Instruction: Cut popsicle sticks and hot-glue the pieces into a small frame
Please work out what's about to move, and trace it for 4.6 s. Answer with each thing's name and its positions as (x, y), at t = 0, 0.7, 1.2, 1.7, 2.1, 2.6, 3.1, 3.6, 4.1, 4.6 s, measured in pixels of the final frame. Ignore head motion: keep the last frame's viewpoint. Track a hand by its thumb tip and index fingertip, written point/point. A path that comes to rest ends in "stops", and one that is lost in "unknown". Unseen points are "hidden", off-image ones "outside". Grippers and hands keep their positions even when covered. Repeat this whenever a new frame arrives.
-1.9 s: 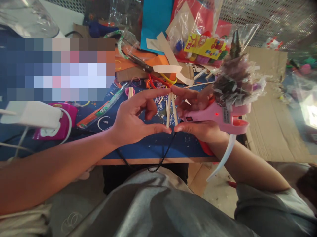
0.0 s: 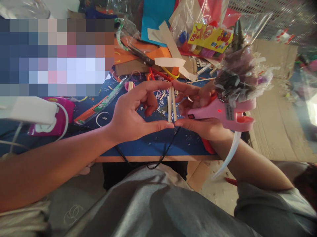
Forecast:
pink hot glue gun: (234, 95) (230, 97) (228, 98) (223, 97) (226, 96) (228, 96) (227, 96) (228, 96) (229, 98) (231, 98)
left hand: (176, 132)/(173, 85) (176, 129)/(171, 87) (175, 128)/(172, 88) (176, 126)/(172, 88) (176, 130)/(171, 89) (173, 132)/(170, 89) (174, 132)/(170, 91) (175, 132)/(172, 91) (173, 136)/(174, 87) (172, 131)/(172, 92)
right hand: (167, 122)/(169, 85) (163, 121)/(165, 93) (163, 124)/(165, 105) (163, 119)/(167, 89) (169, 121)/(185, 110) (169, 123)/(191, 108) (167, 123)/(182, 105) (167, 120)/(169, 93) (170, 124)/(188, 107) (170, 123)/(186, 105)

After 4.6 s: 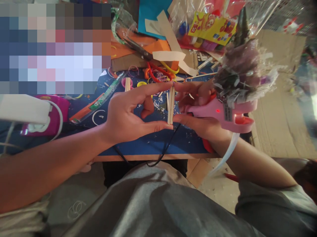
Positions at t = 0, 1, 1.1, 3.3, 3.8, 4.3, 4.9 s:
pink hot glue gun: (235, 94) (230, 92) (230, 92) (222, 99) (218, 97) (219, 82) (212, 93)
small bundle of popsicle stick pieces: (171, 105) (170, 105) (170, 106) (171, 117) (171, 120) (161, 100) (158, 84)
left hand: (172, 130)/(171, 88) (170, 128)/(171, 88) (170, 127)/(172, 86) (175, 141)/(175, 108) (173, 144)/(174, 111) (166, 125)/(165, 88) (169, 112)/(156, 59)
right hand: (169, 121)/(186, 102) (168, 119)/(180, 103) (167, 120)/(183, 106) (170, 119)/(175, 105) (169, 120)/(184, 110) (190, 96)/(194, 97) (198, 110)/(193, 106)

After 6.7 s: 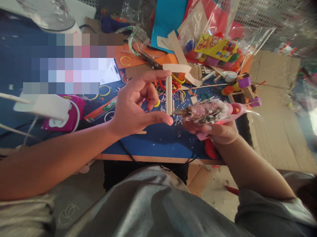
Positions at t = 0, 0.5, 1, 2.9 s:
left hand: (171, 131)/(171, 74) (170, 131)/(168, 75) (170, 134)/(169, 77) (168, 142)/(175, 76)

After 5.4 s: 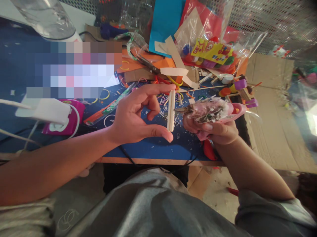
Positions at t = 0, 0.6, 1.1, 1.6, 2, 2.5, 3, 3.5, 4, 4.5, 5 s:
pink hot glue gun: (213, 113) (213, 112) (214, 112) (214, 111) (214, 110) (215, 109) (216, 108) (216, 107) (216, 107) (214, 107) (201, 97)
small bundle of popsicle stick pieces: (171, 111) (172, 112) (172, 113) (173, 114) (173, 115) (174, 116) (174, 117) (174, 117) (174, 117) (174, 113) (159, 88)
left hand: (163, 157)/(173, 89) (171, 150)/(178, 89) (160, 154)/(172, 90) (165, 156)/(178, 90) (169, 154)/(179, 89) (173, 153)/(183, 90) (170, 155)/(181, 93) (171, 152)/(183, 92) (170, 155)/(183, 92) (172, 146)/(180, 86) (151, 129)/(152, 65)
right hand: (202, 128)/(189, 121) (202, 128)/(195, 129) (202, 127)/(198, 128) (203, 125)/(188, 116) (203, 124)/(192, 114) (203, 125)/(193, 117) (204, 123)/(192, 108) (203, 122)/(194, 113) (205, 122)/(199, 117) (203, 122)/(198, 120) (176, 112)/(178, 103)

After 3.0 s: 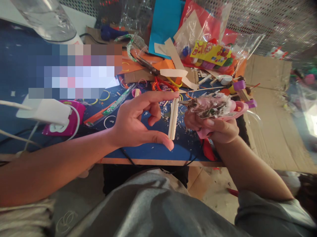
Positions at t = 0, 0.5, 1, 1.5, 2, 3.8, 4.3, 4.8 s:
pink hot glue gun: (214, 109) (215, 109) (215, 108) (213, 108) (200, 98) hidden (225, 107) (225, 108)
small bundle of popsicle stick pieces: (173, 118) (174, 118) (174, 118) (173, 114) (159, 90) (175, 116) stops
short popsicle stick piece: hidden hidden hidden hidden (172, 111) hidden (179, 116) (179, 116)
left hand: (170, 156)/(181, 94) (170, 153)/(182, 94) (170, 156)/(182, 94) (171, 147)/(179, 88) (151, 130)/(152, 67) (179, 144)/(180, 94) (175, 148)/(178, 95) (175, 147)/(176, 97)
right hand: (203, 124)/(192, 109) (203, 123)/(193, 114) (204, 123)/(198, 118) (202, 123)/(198, 121) (176, 113)/(178, 104) unknown

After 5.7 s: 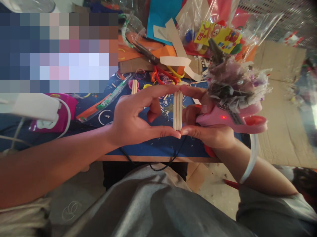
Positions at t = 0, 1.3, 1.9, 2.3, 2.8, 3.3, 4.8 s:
pink hot glue gun: (233, 102) (230, 100) (230, 100) (229, 101) (232, 100) (227, 93) (214, 97)
small bundle of popsicle stick pieces: (177, 111) (176, 110) (176, 110) (176, 110) (177, 109) (179, 113) (177, 123)
short popsicle stick piece: (181, 111) (180, 110) (180, 110) (180, 110) (181, 109) (182, 114) (179, 125)
left hand: (175, 144)/(179, 88) (184, 139)/(183, 89) (184, 140)/(183, 90) (182, 140)/(181, 88) (183, 139)/(181, 86) (182, 136)/(187, 97) (177, 134)/(187, 112)
right hand: (178, 138)/(189, 107) (177, 137)/(196, 112) (176, 136)/(198, 116) (176, 134)/(197, 112) (177, 137)/(198, 114) (190, 113)/(197, 110) (174, 121)/(190, 114)

